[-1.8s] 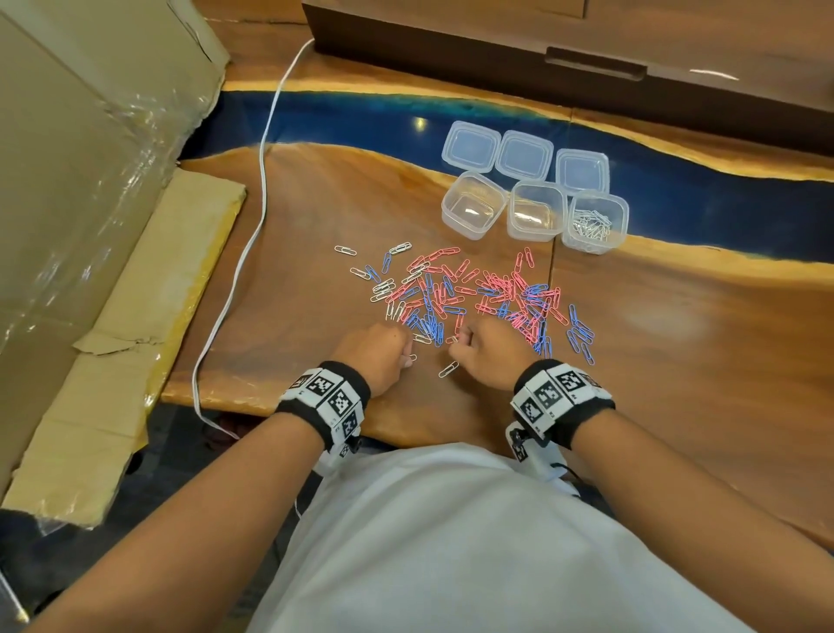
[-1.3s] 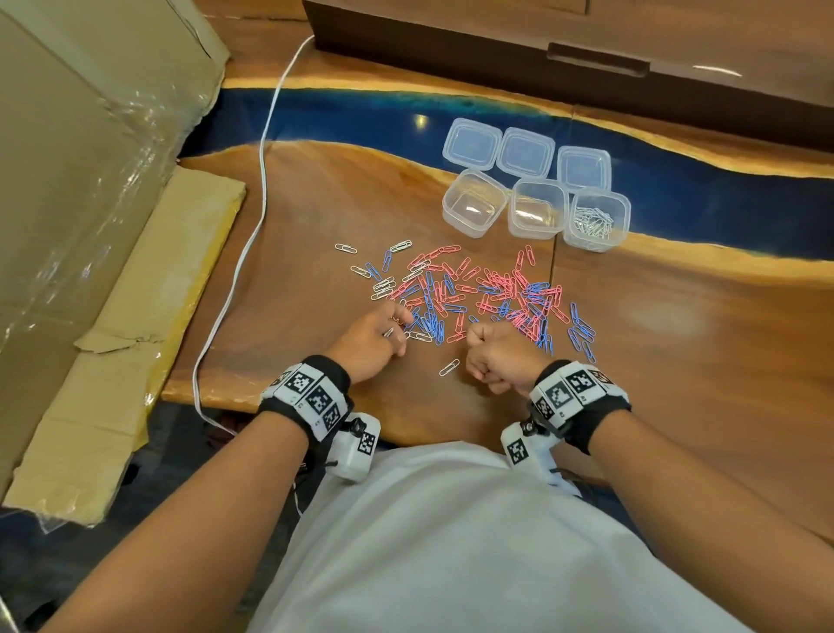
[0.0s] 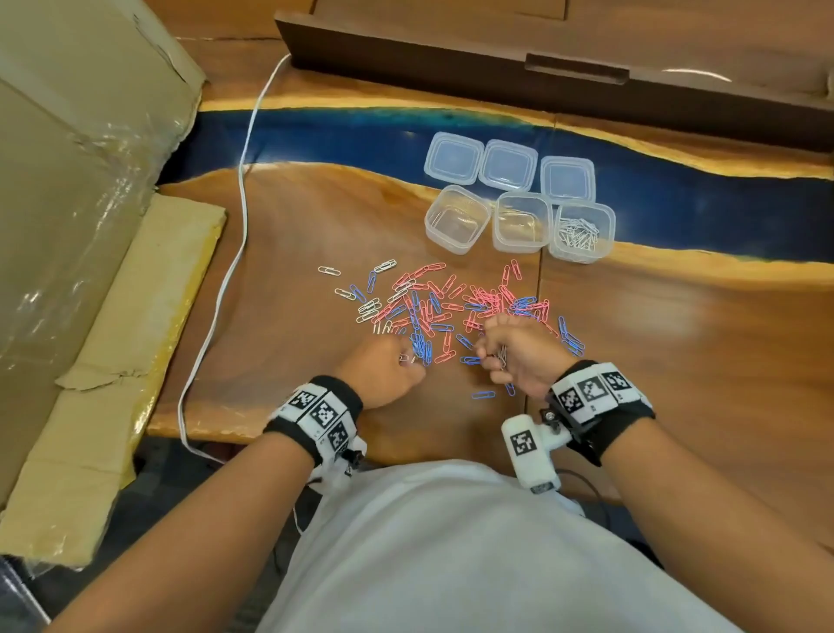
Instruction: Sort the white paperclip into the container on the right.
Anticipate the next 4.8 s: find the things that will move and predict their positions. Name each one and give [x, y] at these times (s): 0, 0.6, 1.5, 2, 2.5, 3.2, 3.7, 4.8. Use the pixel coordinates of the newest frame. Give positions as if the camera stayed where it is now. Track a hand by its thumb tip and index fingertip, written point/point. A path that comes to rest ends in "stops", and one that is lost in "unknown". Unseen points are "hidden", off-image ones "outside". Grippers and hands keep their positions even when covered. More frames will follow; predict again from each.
left hand: [412, 367]/[400, 372] [549, 232]/[564, 225] [423, 242]/[438, 244] [332, 279]/[332, 278] [320, 288]/[326, 289] [355, 300]/[346, 297] [342, 306]/[340, 310] [367, 312]/[362, 315]
right hand: [492, 355]/[494, 336] [628, 172]/[611, 194] [545, 263]/[537, 265] [407, 282]/[397, 288] [392, 267]/[390, 267] [430, 280]/[423, 270] [397, 290]/[400, 289] [416, 310]/[422, 327]

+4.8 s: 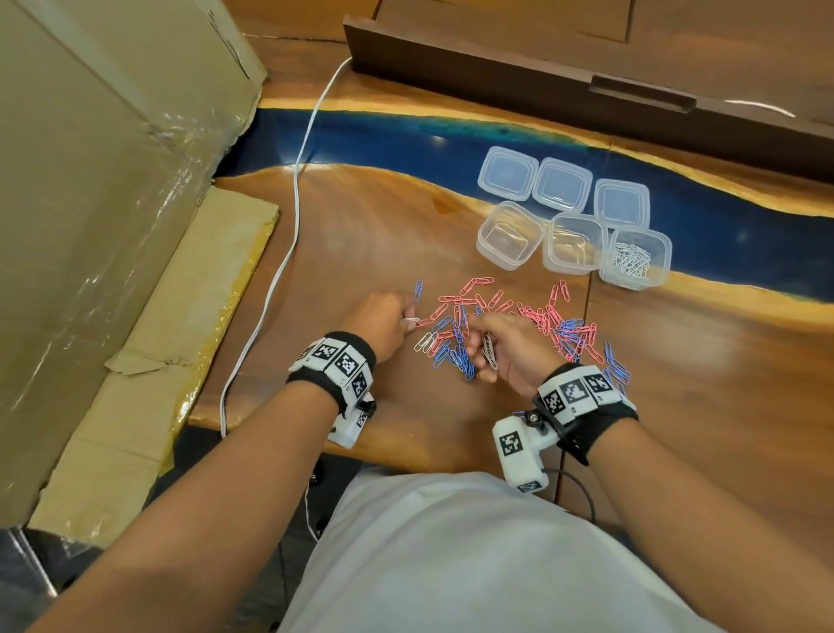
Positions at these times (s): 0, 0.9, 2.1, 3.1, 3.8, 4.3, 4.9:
bunch of white paperclips: [489, 350] hidden hidden hidden hidden [547, 356] hidden
bunch of white paperclips: [410, 320] [400, 332] [414, 336] hidden hidden [479, 362] [642, 246]
left hand: [412, 321]/[409, 324] [398, 332]/[413, 338] [407, 342]/[401, 352] [412, 373]/[411, 360] [423, 371]/[428, 362] [489, 354]/[505, 343] [665, 226]/[668, 234]
right hand: [467, 324]/[473, 343] [442, 325]/[443, 331] [508, 361]/[509, 359] [475, 377]/[465, 368] [476, 377]/[483, 378] [531, 343]/[542, 337] [700, 231]/[680, 240]

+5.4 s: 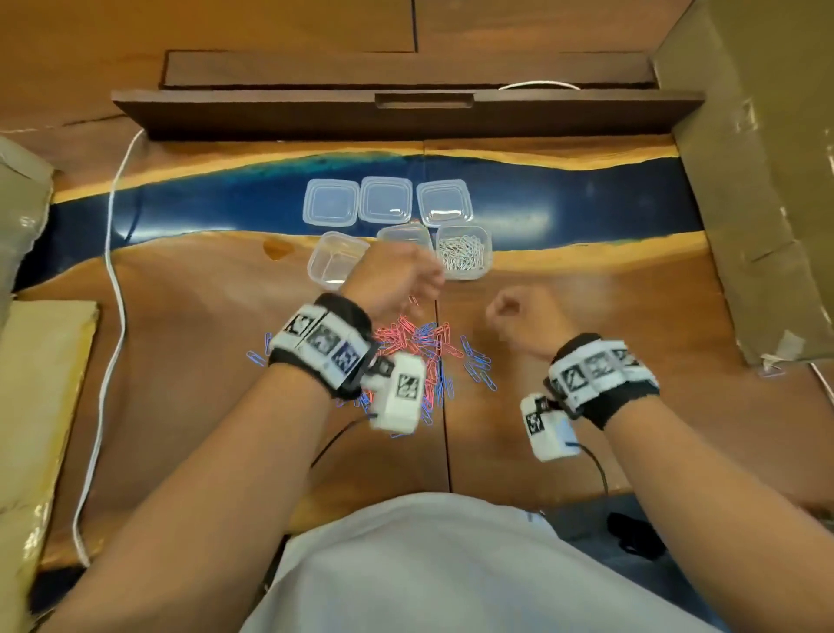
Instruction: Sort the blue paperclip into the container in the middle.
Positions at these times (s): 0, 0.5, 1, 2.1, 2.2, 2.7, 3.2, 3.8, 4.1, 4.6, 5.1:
bunch of blue paperclips: hidden hidden hidden hidden hidden hidden [477, 389] [475, 396] [474, 399] [472, 405] [462, 434]
left hand: [437, 263]/[442, 267] [346, 407]/[353, 412] [445, 344]/[467, 335] [404, 360]/[434, 355] [401, 367]/[422, 370] [408, 404]/[392, 397] [385, 396]/[379, 397] [381, 386]/[380, 392] [397, 392]/[399, 376] [394, 393]/[387, 392] [365, 413]/[380, 398]
right hand: [491, 318]/[488, 322] [469, 372]/[471, 376] [481, 366]/[484, 369] [463, 356]/[479, 376] [445, 377]/[467, 376] [446, 382]/[450, 389] [471, 384]/[469, 388] [439, 404]/[438, 382] [441, 400]/[442, 401] [454, 402]/[462, 404] [438, 425]/[440, 427]

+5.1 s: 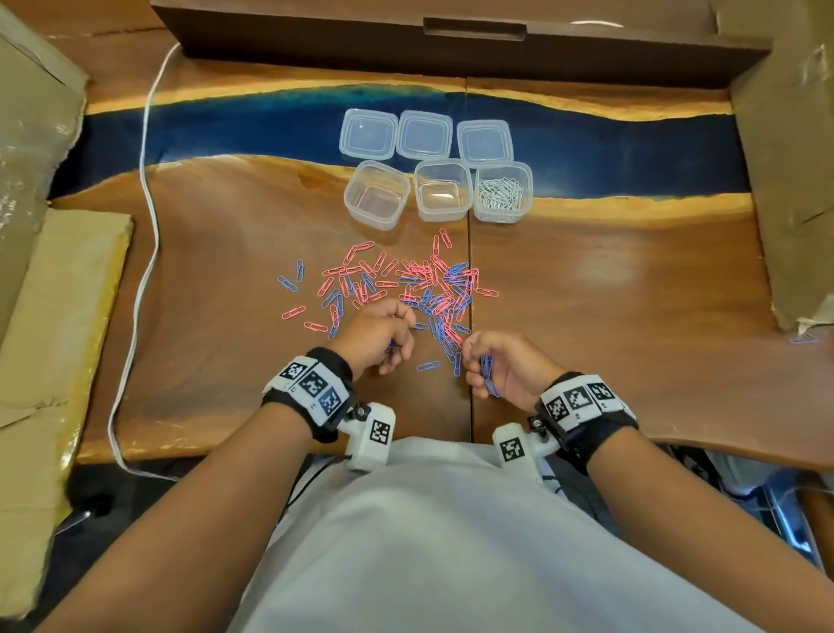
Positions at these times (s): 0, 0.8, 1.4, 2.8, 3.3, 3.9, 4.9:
bunch of blue paperclips: [487, 373] [478, 354] [471, 339] [445, 185] stops
left hand: [394, 342]/[411, 327] [420, 365]/[414, 370] [390, 315]/[383, 305] [430, 161]/[436, 167] [420, 319]/[420, 314] [433, 285]/[434, 289] [436, 273]/[442, 269]
right hand: [469, 356]/[470, 358] [469, 362]/[472, 367] [463, 325]/[466, 320] [490, 264]/[482, 264] [473, 295]/[478, 282] [454, 270]/[459, 274] [466, 285]/[472, 285]

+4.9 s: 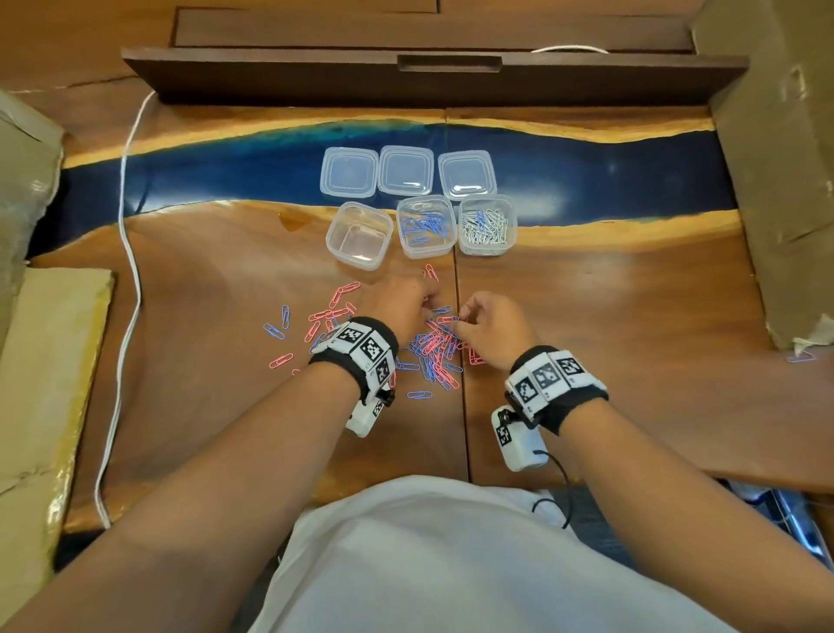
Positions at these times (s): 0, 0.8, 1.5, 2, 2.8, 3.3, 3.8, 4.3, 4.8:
left hand: [424, 312]/[430, 307] [420, 303]/[434, 304] [414, 295]/[412, 306] [414, 333]/[429, 337] [434, 335]/[430, 337] [376, 345]/[398, 325] [403, 366]/[400, 367] [401, 372]/[396, 366] [400, 386]/[416, 370]
right hand: [455, 324]/[460, 323] [479, 326]/[483, 330] [448, 325]/[453, 334] [483, 321]/[491, 317] [492, 319]/[501, 318] [472, 368]/[454, 355] [455, 376]/[464, 378] [459, 372]/[460, 366] [452, 377]/[460, 373]

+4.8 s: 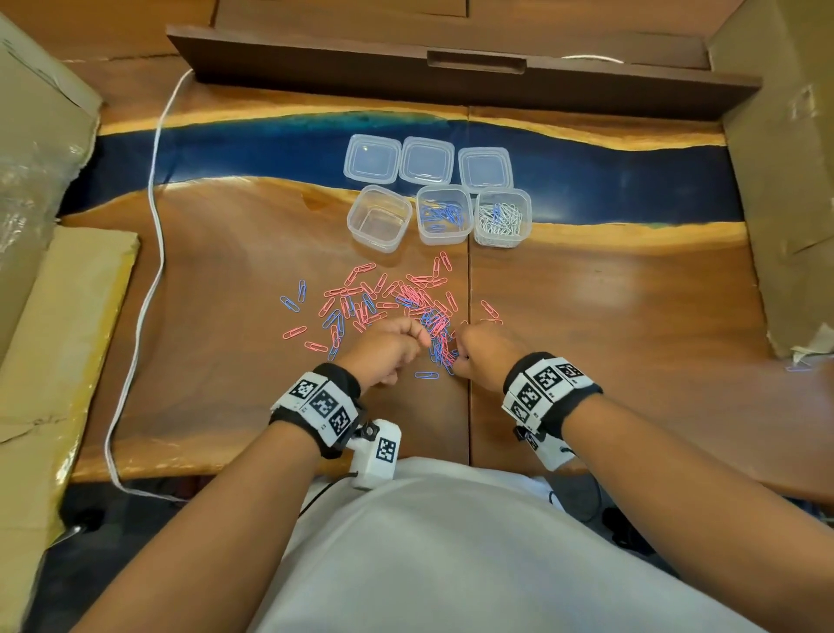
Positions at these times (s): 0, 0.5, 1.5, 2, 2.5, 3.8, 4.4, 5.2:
bunch of blue paperclips: hidden hidden [466, 304] [448, 198] hidden hidden hidden hidden
bunch of blue paperclips: hidden hidden [399, 344] [415, 216] hidden hidden hidden hidden
left hand: [410, 361]/[427, 347] [430, 380]/[417, 384] [410, 333]/[414, 336] [420, 192]/[437, 198] [434, 199]/[442, 202] [353, 368]/[361, 375] [399, 302]/[405, 293] [391, 312]/[386, 307]
right hand: [460, 359]/[467, 357] [459, 355]/[459, 355] [461, 296]/[454, 282] [467, 177]/[459, 201] [522, 210]/[514, 218] [449, 215]/[445, 222] [430, 331]/[436, 329] [430, 326]/[435, 330]

